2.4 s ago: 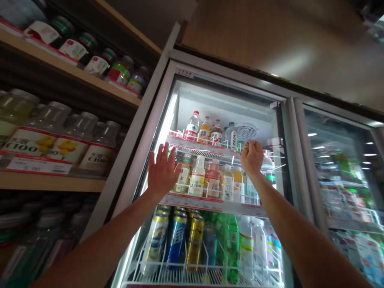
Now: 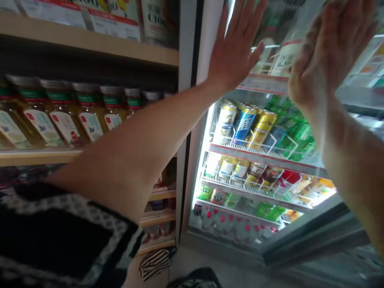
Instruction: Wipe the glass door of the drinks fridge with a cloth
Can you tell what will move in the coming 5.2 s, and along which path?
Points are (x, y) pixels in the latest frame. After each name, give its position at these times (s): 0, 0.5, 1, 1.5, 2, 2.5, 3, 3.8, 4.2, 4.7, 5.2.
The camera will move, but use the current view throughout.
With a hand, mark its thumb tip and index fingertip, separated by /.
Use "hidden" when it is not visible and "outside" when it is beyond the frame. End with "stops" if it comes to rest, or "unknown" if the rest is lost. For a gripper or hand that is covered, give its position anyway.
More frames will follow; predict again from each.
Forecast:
small whitish cloth: (318, 28) (299, 123) (282, 138) (278, 143) (282, 129) (310, 119) (295, 119) (365, 131) outside outside (339, 128)
left hand: (259, 52)/(249, 24) (223, 119)/(230, 99) (224, 125)/(229, 105) (231, 131)/(236, 111) (232, 131)/(236, 111) (232, 131)/(236, 111) (231, 132)/(236, 111) (231, 132)/(237, 112) (242, 127)/(254, 107) unknown
right hand: (315, 57)/(302, 69) (268, 134)/(281, 116) (262, 149)/(276, 133) (273, 154)/(283, 139) (274, 143)/(281, 125) (280, 133)/(294, 113) (271, 135)/(278, 116) (321, 143)/(344, 124) (352, 143)/outside outside (330, 141)/(342, 126)

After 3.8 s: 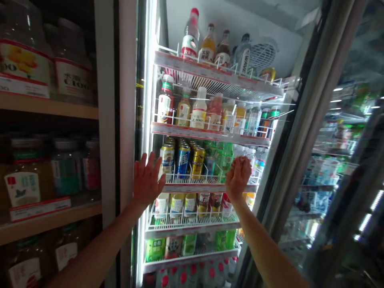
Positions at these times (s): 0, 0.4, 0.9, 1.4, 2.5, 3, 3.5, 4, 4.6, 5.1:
small whitish cloth: (241, 162) (253, 164) (261, 161) (232, 160) (240, 159) (239, 167) (207, 169) (171, 166) (161, 129) (231, 124)
left hand: (165, 173)/(162, 158) (171, 168)/(174, 154) unknown
right hand: (227, 171)/(232, 158) (240, 169)/(247, 157) (256, 165)/(260, 155) (231, 169)/(233, 158) (226, 169)/(231, 156) (225, 176)/(231, 164) (201, 181)/(202, 168) (174, 174)/(167, 163) (159, 147)/(152, 133) (220, 132)/(223, 118)

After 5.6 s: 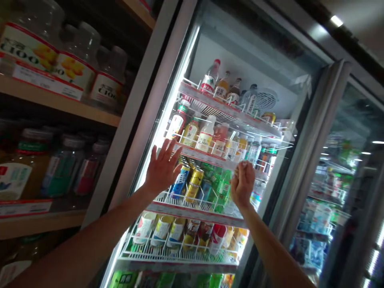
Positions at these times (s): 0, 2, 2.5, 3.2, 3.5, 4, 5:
small whitish cloth: (241, 167) (253, 148) (230, 150) (240, 159) (213, 153) (192, 155) (210, 148)
left hand: (181, 164)/(183, 147) (180, 165)/(182, 148) (228, 166)/(231, 152) (242, 174)/(248, 163) (221, 165)/(227, 151) (201, 167)/(206, 153) (212, 161)/(216, 149)
right hand: (241, 174)/(243, 162) (240, 155)/(248, 140) (232, 165)/(239, 148) (263, 167)/(271, 154) (265, 169)/(272, 156) (269, 172)/(275, 161) (268, 178)/(277, 167)

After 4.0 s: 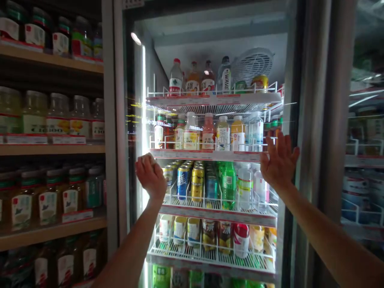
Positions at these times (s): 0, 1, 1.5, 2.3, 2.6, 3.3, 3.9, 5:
small whitish cloth: (148, 160) (176, 147) (188, 148) (207, 149) (226, 163) (153, 147) (207, 162) (183, 153)
left hand: (169, 168)/(162, 154) (183, 159)/(183, 147) unknown
right hand: (261, 153)/(267, 137) (266, 161)/(273, 144) (267, 161)/(272, 144) (265, 162)/(265, 147) stops

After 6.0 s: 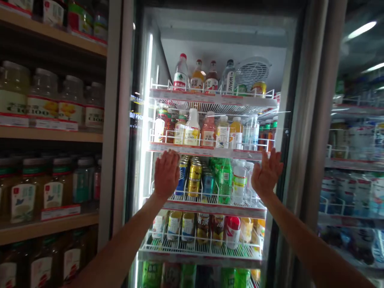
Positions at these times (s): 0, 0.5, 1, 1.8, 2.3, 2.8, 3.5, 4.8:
small whitish cloth: (172, 155) (188, 180) (190, 189) (196, 130) (227, 137) (214, 133) (164, 102) (136, 138)
left hand: (178, 169)/(179, 155) (183, 190)/(188, 178) (182, 193)/(190, 182) (203, 143)/(207, 131) (221, 143)/(229, 135) (209, 141)/(217, 132) (181, 111)/(182, 99) (155, 149)/(154, 135)
right hand: (257, 164)/(265, 150) (250, 170)/(250, 156) (249, 170)/(251, 156) (249, 170)/(251, 157) (247, 170)/(250, 157) (248, 163)/(251, 148) (249, 141)/(257, 125) (251, 141)/(257, 127)

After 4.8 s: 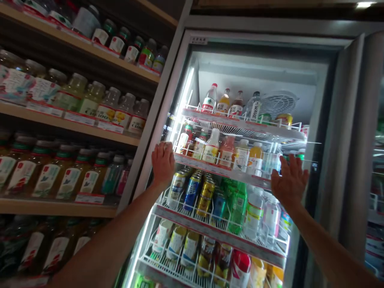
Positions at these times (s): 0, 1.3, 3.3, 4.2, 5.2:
small whitish cloth: (166, 147) (187, 175) (217, 174) (225, 175) (213, 166)
left hand: (179, 159)/(181, 147) (192, 192)/(195, 178) (211, 179)/(215, 167) (217, 180)/(226, 171) (215, 182)/(223, 170)

